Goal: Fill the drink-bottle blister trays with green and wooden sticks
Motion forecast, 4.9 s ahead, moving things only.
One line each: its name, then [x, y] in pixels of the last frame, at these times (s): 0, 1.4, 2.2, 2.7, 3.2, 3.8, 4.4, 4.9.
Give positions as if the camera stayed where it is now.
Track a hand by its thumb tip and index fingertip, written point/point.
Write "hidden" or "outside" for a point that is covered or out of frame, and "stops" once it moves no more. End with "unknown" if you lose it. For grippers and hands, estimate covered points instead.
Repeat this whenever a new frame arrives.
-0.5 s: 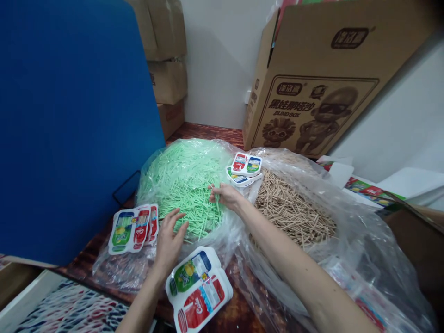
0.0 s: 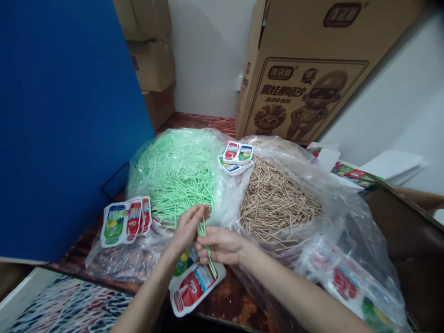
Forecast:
filled drink-bottle pouch: [122, 223] [125, 219] [133, 220] stops
green and red drink-bottle pouch: [192, 279] [192, 279] [202, 274] [195, 267] [192, 263] [191, 261] [204, 272] [186, 280]
bunch of green sticks: [206, 247] [248, 264] [245, 262] [243, 265] [242, 266] [241, 265] [242, 265] [208, 211]
left hand: [204, 209]/[209, 208] [131, 226]/[113, 216] [183, 254]/[183, 255] [184, 247]/[176, 250] [178, 245]/[176, 248] [175, 244]/[175, 244] [187, 253]/[187, 253] [177, 258]/[180, 260]
right hand: [198, 243]/[200, 243] [241, 264]/[237, 260] [238, 261]/[231, 263] [237, 263]/[229, 263] [237, 264]/[229, 265] [235, 263]/[229, 265] [235, 262]/[228, 263] [204, 213]/[204, 215]

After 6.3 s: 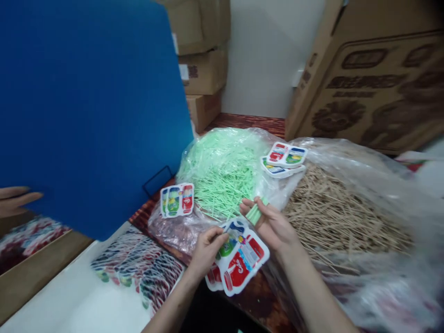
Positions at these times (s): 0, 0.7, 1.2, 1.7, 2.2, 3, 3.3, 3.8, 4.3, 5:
green and red drink-bottle pouch: [238, 255] [250, 260] [260, 255] [252, 255] [268, 271] [256, 264] [254, 262] [250, 259] [242, 255] [241, 253]
bunch of green sticks: [257, 211] [266, 218] hidden hidden hidden hidden hidden hidden hidden hidden
bunch of wooden sticks: hidden hidden hidden hidden hidden hidden hidden [365, 213] [360, 205] [295, 271]
left hand: [229, 236]/[227, 240] [241, 238]/[239, 238] [245, 243]/[245, 236] [252, 250]/[246, 254] [274, 270]/[268, 268] [266, 265]/[260, 264] [263, 262]/[257, 260] [259, 258]/[253, 255] [250, 252]/[244, 246] [248, 250]/[242, 244]
right hand: [255, 201]/[257, 202] [261, 211]/[259, 213] [265, 240]/[254, 228] [266, 246]/[275, 261] [279, 256]/[290, 277] [353, 227]/[343, 221] [353, 227]/[344, 224] [358, 211]/[349, 213] [353, 194]/[360, 200] [291, 270]/[285, 263]

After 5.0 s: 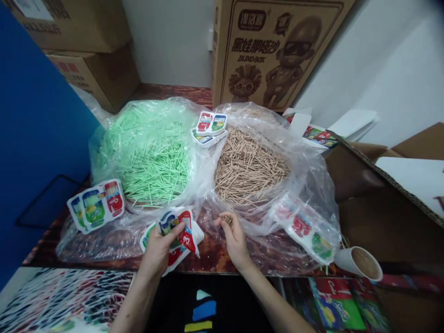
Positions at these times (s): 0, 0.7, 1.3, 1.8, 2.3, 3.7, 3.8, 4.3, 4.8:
bunch of wooden sticks: [227, 220] [226, 223] [251, 177] [223, 230] stops
left hand: [184, 224]/[180, 221] [184, 227]/[179, 222] [184, 229]/[180, 223] [186, 228]/[182, 223] [187, 230]/[183, 223] [189, 230]/[186, 224] [189, 230]/[185, 224] [189, 230]/[186, 224] [191, 230]/[189, 227]
right hand: [223, 221]/[220, 218] [220, 222]/[215, 220] [242, 177]/[239, 176] [215, 226]/[209, 226] stops

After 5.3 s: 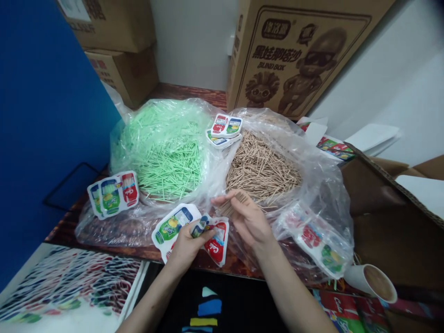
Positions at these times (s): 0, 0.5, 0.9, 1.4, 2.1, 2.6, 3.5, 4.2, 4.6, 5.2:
green and red drink-bottle pouch: [210, 238] [206, 234] [202, 223] [181, 221] [114, 195] stops
bunch of wooden sticks: [237, 202] [222, 208] [211, 216] hidden hidden hidden hidden hidden hidden hidden
bunch of green sticks: hidden hidden hidden hidden hidden [152, 169] [181, 176] [217, 220] [218, 230] [218, 230]
left hand: [214, 232]/[212, 231] [209, 229]/[207, 228] [203, 225]/[204, 223] [172, 221]/[171, 223] [106, 193]/[86, 185] [111, 203]/[86, 197] [142, 179]/[128, 163] [178, 214]/[183, 207] [179, 223]/[177, 212] [175, 214]/[169, 217]
right hand: [232, 198]/[230, 198] [220, 202]/[218, 204] [219, 214]/[212, 203] [209, 212]/[202, 207] [175, 175]/[172, 181] [149, 185]/[151, 182] [171, 175]/[179, 181] [208, 224]/[206, 230] [213, 230]/[209, 234] [213, 230]/[209, 235]

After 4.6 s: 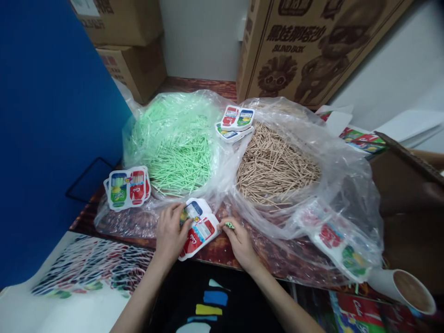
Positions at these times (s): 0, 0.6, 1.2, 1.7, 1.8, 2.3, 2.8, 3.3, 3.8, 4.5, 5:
green and red drink-bottle pouch: [195, 228] [191, 225] [186, 219] [180, 231] [182, 232] [185, 233] [196, 235] [201, 234] [206, 225] [214, 223] [223, 229]
bunch of green sticks: [229, 226] [229, 226] [229, 225] [222, 203] [208, 184] [195, 178] [203, 179] [209, 190] hidden hidden hidden
left hand: [189, 217]/[187, 206] [185, 208]/[179, 211] [177, 207]/[179, 208] [168, 218]/[173, 219] [169, 218]/[173, 221] [172, 219]/[177, 222] [187, 217]/[190, 222] [194, 214]/[197, 216] [192, 213]/[193, 208] [214, 224]/[216, 225] [230, 228]/[223, 227]
right hand: [224, 225]/[220, 230] [224, 225]/[219, 230] [224, 225]/[220, 229] [218, 206]/[215, 209] [204, 186]/[202, 190] [196, 183]/[192, 184] [197, 175]/[198, 170] [202, 190]/[203, 190] [208, 208]/[202, 204] [221, 214]/[220, 220] [222, 214]/[234, 228]

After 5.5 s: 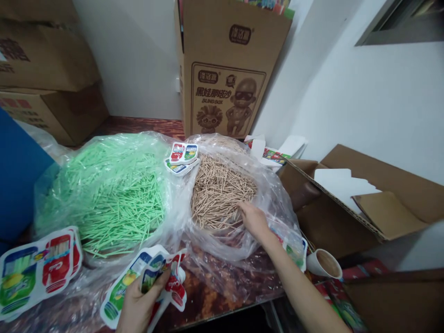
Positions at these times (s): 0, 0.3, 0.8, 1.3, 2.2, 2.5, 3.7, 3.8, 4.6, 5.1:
green and red drink-bottle pouch: [164, 279] [160, 281] [161, 281] [158, 283] [147, 284] [156, 278] [152, 275] [153, 273] [150, 279] [150, 281]
bunch of wooden sticks: hidden hidden hidden hidden [231, 188] [213, 222] [210, 263] [210, 263] [204, 267] [203, 263]
left hand: [170, 273]/[168, 267] [164, 275]/[162, 269] [168, 277]/[165, 268] [161, 280]/[159, 271] [153, 278]/[150, 270] [162, 273]/[160, 266] [159, 270]/[156, 260] [159, 269]/[156, 259] [158, 275]/[154, 269] [156, 276]/[154, 269]
right hand: [242, 210]/[235, 210] [240, 206]/[238, 208] [238, 198]/[235, 199] [237, 195]/[234, 197] [228, 191]/[230, 193] [209, 231]/[205, 229] [204, 263]/[200, 264] [204, 265]/[199, 267] [198, 269]/[192, 275] [204, 258]/[200, 263]

